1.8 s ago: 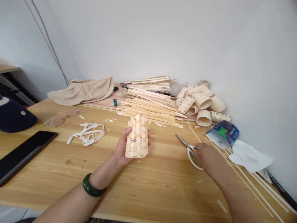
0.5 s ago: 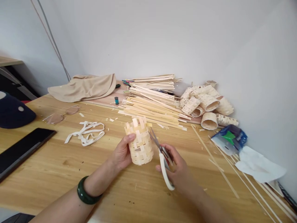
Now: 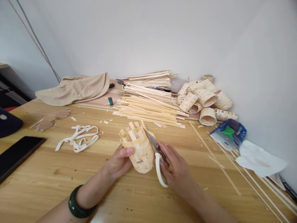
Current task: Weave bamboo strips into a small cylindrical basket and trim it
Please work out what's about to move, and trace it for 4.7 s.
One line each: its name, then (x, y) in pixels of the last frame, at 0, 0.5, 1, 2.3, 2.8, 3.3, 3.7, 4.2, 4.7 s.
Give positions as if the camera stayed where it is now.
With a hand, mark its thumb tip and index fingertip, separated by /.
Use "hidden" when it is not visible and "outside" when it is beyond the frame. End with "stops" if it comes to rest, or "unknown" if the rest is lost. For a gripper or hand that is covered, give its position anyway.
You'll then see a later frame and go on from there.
small woven bamboo basket: (138, 149) (142, 154) (144, 154) (142, 151) (143, 153) (143, 152) (144, 149) (146, 150) (139, 147)
white-handled scissors: (157, 150) (162, 152) (166, 150) (159, 159) (160, 161) (162, 162) (162, 155) (163, 155) (169, 144)
left hand: (135, 148)/(146, 131) (136, 154)/(147, 144) (134, 147)/(149, 139) (131, 141)/(150, 141) (130, 143)/(150, 138) (132, 140)/(149, 140) (135, 140)/(147, 135) (140, 139)/(150, 137) (131, 130)/(148, 134)
right hand: (159, 160)/(155, 143) (163, 162)/(158, 143) (166, 158)/(161, 144) (160, 169)/(157, 150) (161, 173)/(157, 153) (162, 171)/(158, 153) (163, 164)/(159, 149) (166, 165)/(160, 148) (166, 155)/(167, 141)

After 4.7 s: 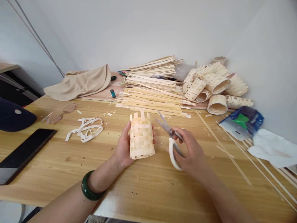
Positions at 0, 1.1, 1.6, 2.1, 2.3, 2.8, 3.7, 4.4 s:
small woven bamboo basket: (142, 137) (142, 142) (144, 144) (139, 137) (139, 136) (141, 128) (140, 133) (146, 137)
white-handled scissors: (171, 133) (162, 142) (163, 142) (170, 136) (167, 139) (200, 129) (193, 129) (193, 129)
left hand: (133, 120)/(150, 124) (134, 122)/(152, 128) (139, 124)/(154, 133) (129, 119)/(151, 128) (129, 120)/(148, 124) (131, 118)/(138, 116) (147, 130)/(142, 121) (154, 139)/(150, 126)
right hand: (170, 145)/(170, 130) (167, 151)/(161, 138) (167, 149)/(161, 136) (163, 148)/(168, 133) (163, 149)/(165, 135) (197, 133)/(199, 126) (167, 137)/(166, 124) (149, 141)/(149, 128)

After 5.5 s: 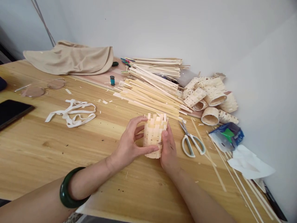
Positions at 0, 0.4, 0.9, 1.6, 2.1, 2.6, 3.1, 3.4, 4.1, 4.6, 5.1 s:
small woven bamboo basket: (155, 136) (155, 133) (153, 134) (153, 135) (145, 135) (141, 138) (143, 137) (140, 136) (142, 123) (142, 126) (137, 119)
left hand: (157, 148)/(148, 120) (157, 145)/(151, 117) (156, 142)/(150, 121) (156, 144)/(149, 121) (151, 132)/(148, 117) (139, 117)/(151, 122) (139, 117)/(152, 123) (134, 112)/(150, 122) (131, 107)/(146, 113) (137, 115)/(151, 122) (131, 113)/(144, 113)

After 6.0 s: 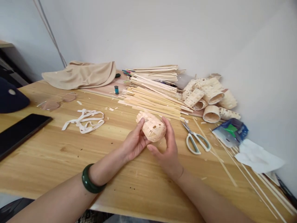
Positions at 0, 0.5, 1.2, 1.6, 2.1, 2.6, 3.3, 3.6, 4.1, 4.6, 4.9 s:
small woven bamboo basket: (152, 127) (149, 122) (151, 123) (151, 122) (151, 123) (145, 127) (144, 126) (145, 126) (146, 129) (142, 124) (138, 122)
white-handled scissors: (192, 133) (192, 133) (192, 133) (192, 133) (192, 133) (192, 133) (191, 134) (189, 131) (194, 132) (179, 132) (163, 137)
left hand: (143, 117)/(152, 117) (151, 121)/(149, 116) (153, 126)/(155, 121) (157, 130)/(154, 123) (147, 118)/(151, 117) (152, 123)/(149, 124) (144, 117)/(151, 123) (148, 121)/(152, 124) (155, 131)/(151, 124) (146, 119)/(147, 118) (143, 115)/(144, 116)
right hand: (148, 143)/(164, 118) (147, 142)/(163, 117) (150, 138)/(156, 121) (157, 134)/(150, 125) (158, 133)/(154, 125) (155, 135)/(150, 129) (199, 144)/(199, 145) (192, 142)/(193, 136) (194, 139)/(191, 133) (177, 140)/(176, 129) (168, 145)/(163, 131)

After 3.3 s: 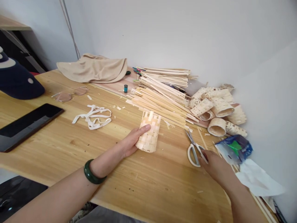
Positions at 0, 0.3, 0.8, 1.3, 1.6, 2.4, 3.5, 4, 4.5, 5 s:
small woven bamboo basket: (149, 133) (150, 133) (151, 136) (148, 130) (144, 128) (141, 125) (143, 127) stops
white-handled scissors: (193, 144) (191, 140) (197, 143) (182, 143) (166, 146) (167, 147) (165, 149) (165, 149) (166, 148) (163, 151)
left hand: (150, 124)/(156, 129) (154, 129)/(156, 131) (160, 140)/(156, 131) (152, 126)/(152, 124) (150, 123)/(150, 122) (148, 122)/(145, 119) (149, 123)/(149, 122) (152, 126)/(151, 124) (150, 124)/(149, 123) (148, 122)/(150, 124)
right hand: (199, 155)/(199, 156) (193, 152)/(194, 146) (195, 151)/(193, 143) (179, 151)/(179, 139) (170, 154)/(167, 140) (169, 155)/(165, 140) (167, 157)/(164, 143) (166, 156)/(166, 140) (169, 155)/(165, 144) (161, 161)/(162, 148)

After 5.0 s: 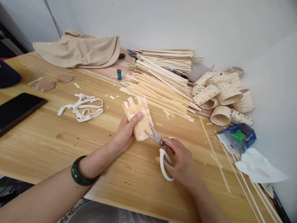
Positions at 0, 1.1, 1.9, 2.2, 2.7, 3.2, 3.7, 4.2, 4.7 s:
small woven bamboo basket: (139, 119) (140, 120) (140, 117) (136, 117) (139, 115) (137, 117) (139, 120) (141, 120) (148, 126)
white-handled scissors: (161, 143) (161, 145) (173, 139) (172, 137) (164, 142) (164, 142) (161, 142) (174, 138) (166, 138)
left hand: (144, 111)/(146, 114) (146, 111)/(148, 115) (136, 105)/(144, 106) (139, 105)/(141, 106) (136, 103)/(141, 106) (137, 104)/(140, 108) (143, 109)/(144, 112) (140, 106)/(143, 110) (148, 115)/(152, 117)
right hand: (159, 154)/(160, 140) (165, 151)/(161, 138) (167, 146)/(169, 135) (168, 144)/(170, 133) (167, 147)/(163, 136) (168, 144)/(166, 137) (166, 145)/(159, 135) (165, 145)/(172, 132) (159, 148)/(162, 135)

